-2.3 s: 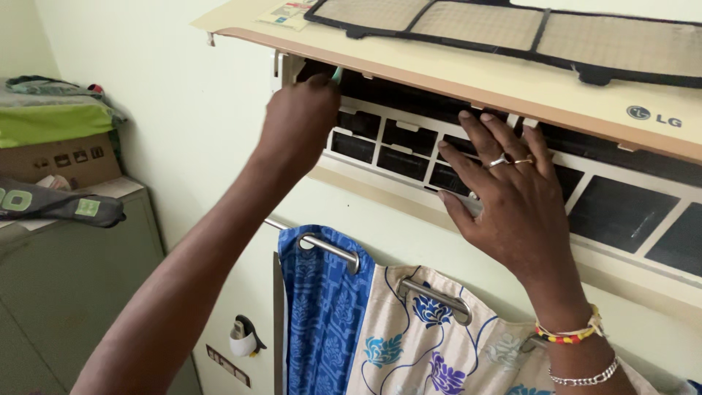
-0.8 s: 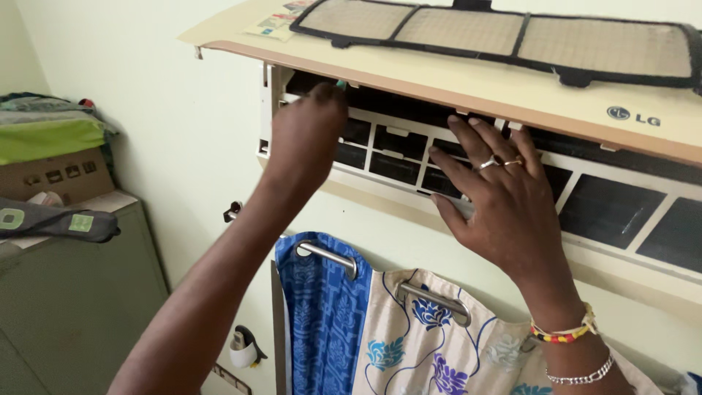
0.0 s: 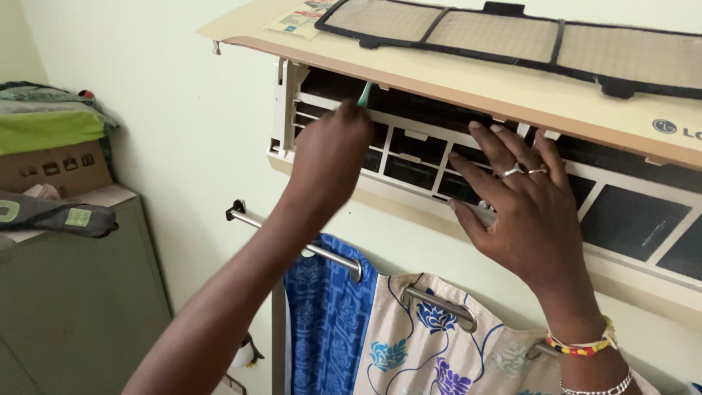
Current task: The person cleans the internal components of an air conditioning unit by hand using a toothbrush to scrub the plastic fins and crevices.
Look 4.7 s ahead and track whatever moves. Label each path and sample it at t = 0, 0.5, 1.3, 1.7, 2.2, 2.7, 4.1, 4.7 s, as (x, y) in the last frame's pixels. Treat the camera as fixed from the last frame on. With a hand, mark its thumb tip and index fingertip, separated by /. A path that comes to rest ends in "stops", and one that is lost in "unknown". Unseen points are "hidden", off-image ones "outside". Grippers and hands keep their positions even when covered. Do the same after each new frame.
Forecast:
green and white toothbrush: (363, 100) (366, 93) (334, 113) (353, 117) (374, 109) (381, 100) (377, 117) (385, 117)
left hand: (348, 133)/(353, 128) (349, 124)/(355, 121) (314, 163)/(310, 164) (331, 154)/(330, 156) (350, 143)/(357, 141) (361, 127)/(369, 118) (352, 158)/(353, 155) (358, 150)/(363, 152)

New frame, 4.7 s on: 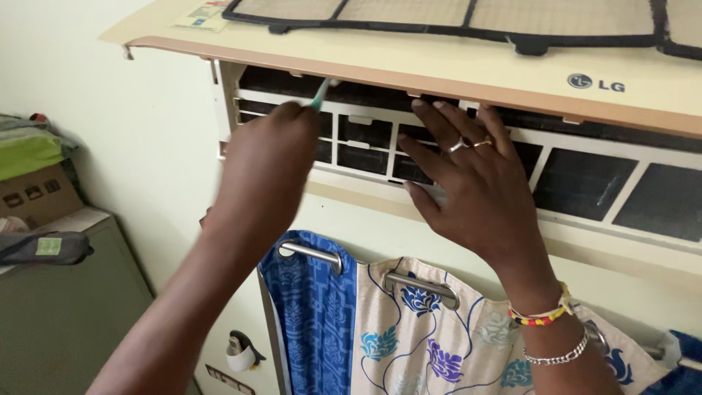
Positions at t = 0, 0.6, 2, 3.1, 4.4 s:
green and white toothbrush: (317, 102) (325, 97) (333, 115) hidden (367, 122)
left hand: (295, 143)/(301, 143) (310, 135)/(312, 132) (306, 160)/(312, 159) (346, 134)/(356, 126) (336, 184)/(347, 179)

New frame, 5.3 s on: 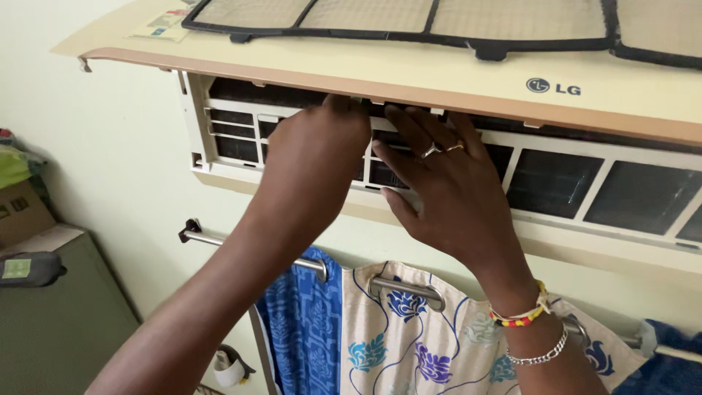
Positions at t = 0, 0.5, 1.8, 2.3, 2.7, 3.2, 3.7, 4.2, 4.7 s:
green and white toothbrush: (349, 112) (354, 103) hidden (361, 101) (366, 138) (382, 129) (395, 106) (386, 101) (363, 102)
left hand: (337, 151)/(340, 145) (327, 158)/(338, 150) (338, 142)/(350, 130) (338, 163)/(351, 150) (324, 211)/(340, 196) (346, 192)/(365, 181) (375, 162)/(384, 158) (363, 146)/(371, 129) (332, 150)/(342, 133)
right hand: (384, 189)/(376, 146) (385, 190)/(381, 148) (431, 156)/(444, 102) (418, 170)/(443, 108) (422, 172)/(448, 110) (426, 175)/(449, 112) (426, 173)/(450, 114) stops

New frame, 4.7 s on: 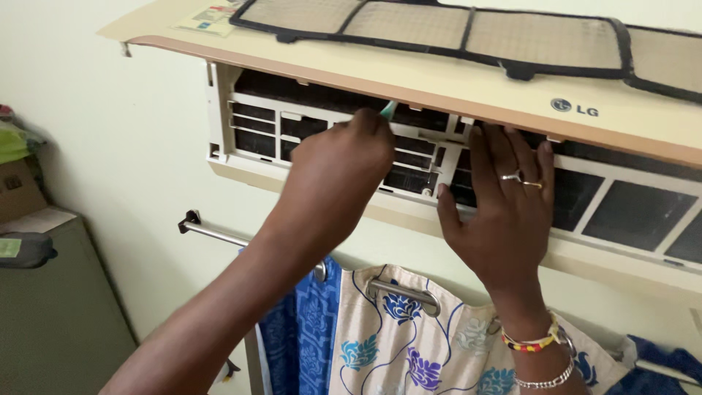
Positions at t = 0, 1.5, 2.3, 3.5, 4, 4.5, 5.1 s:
green and white toothbrush: (387, 113) (332, 101) (291, 142) (365, 91) (374, 88) (362, 121) (349, 84)
left hand: (353, 156)/(364, 141) (312, 137)/(314, 136) (262, 186)/(275, 169) (221, 81)/(163, 66) (221, 84)/(183, 64) (226, 89)/(194, 73) (231, 88)/(196, 73)
right hand: (443, 183)/(472, 133) (447, 177)/(477, 133) (442, 182)/(469, 131) (403, 112)/(391, 93) (408, 111)/(400, 84) (388, 131)/(382, 116) (389, 102)/(373, 87)

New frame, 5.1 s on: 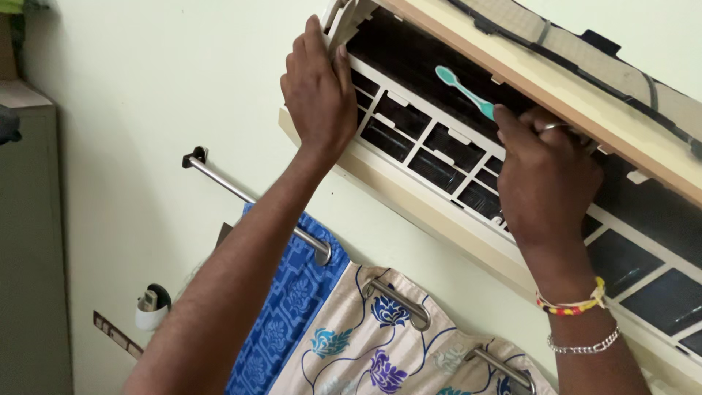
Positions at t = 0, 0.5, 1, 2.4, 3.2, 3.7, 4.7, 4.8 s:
green and white toothbrush: (482, 104) (457, 109) (461, 87) (398, 76) (405, 68) (410, 80) (435, 88) (448, 72)
left hand: (342, 50)/(312, 18) (384, 87)/(356, 23) (376, 162)/(376, 98) (379, 156)/(381, 96) (379, 159)/(380, 98) (377, 157)/(379, 97) stops
right hand: (514, 138)/(503, 118) (486, 129)/(479, 111) (487, 101)/(482, 88) (423, 89)/(415, 78) (434, 79)/(427, 71) (434, 93)/(425, 80) (462, 111)/(454, 97) (472, 91)/(467, 73)

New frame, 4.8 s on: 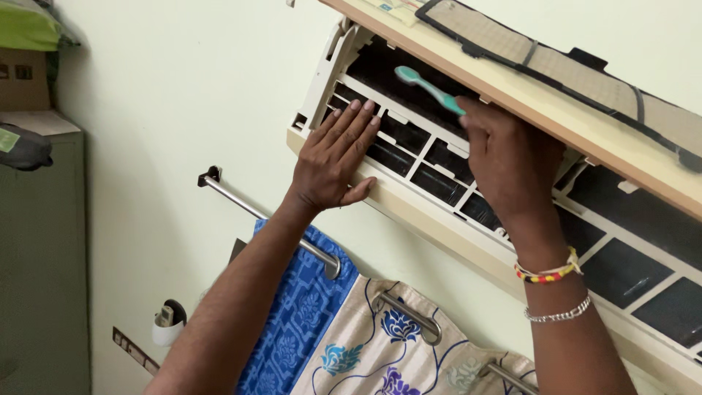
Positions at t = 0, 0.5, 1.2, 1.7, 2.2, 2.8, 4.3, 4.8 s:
green and white toothbrush: (443, 98) (450, 124) (465, 132) (483, 133) (501, 150) (502, 144) (503, 140) (481, 155)
right hand: (466, 114)/(461, 98) (472, 141)/(466, 122) (486, 150)/(480, 134) (510, 153)/(506, 136) (521, 173)/(519, 153) (521, 176)/(517, 155) (526, 174)/(517, 151) (500, 176)/(497, 158)

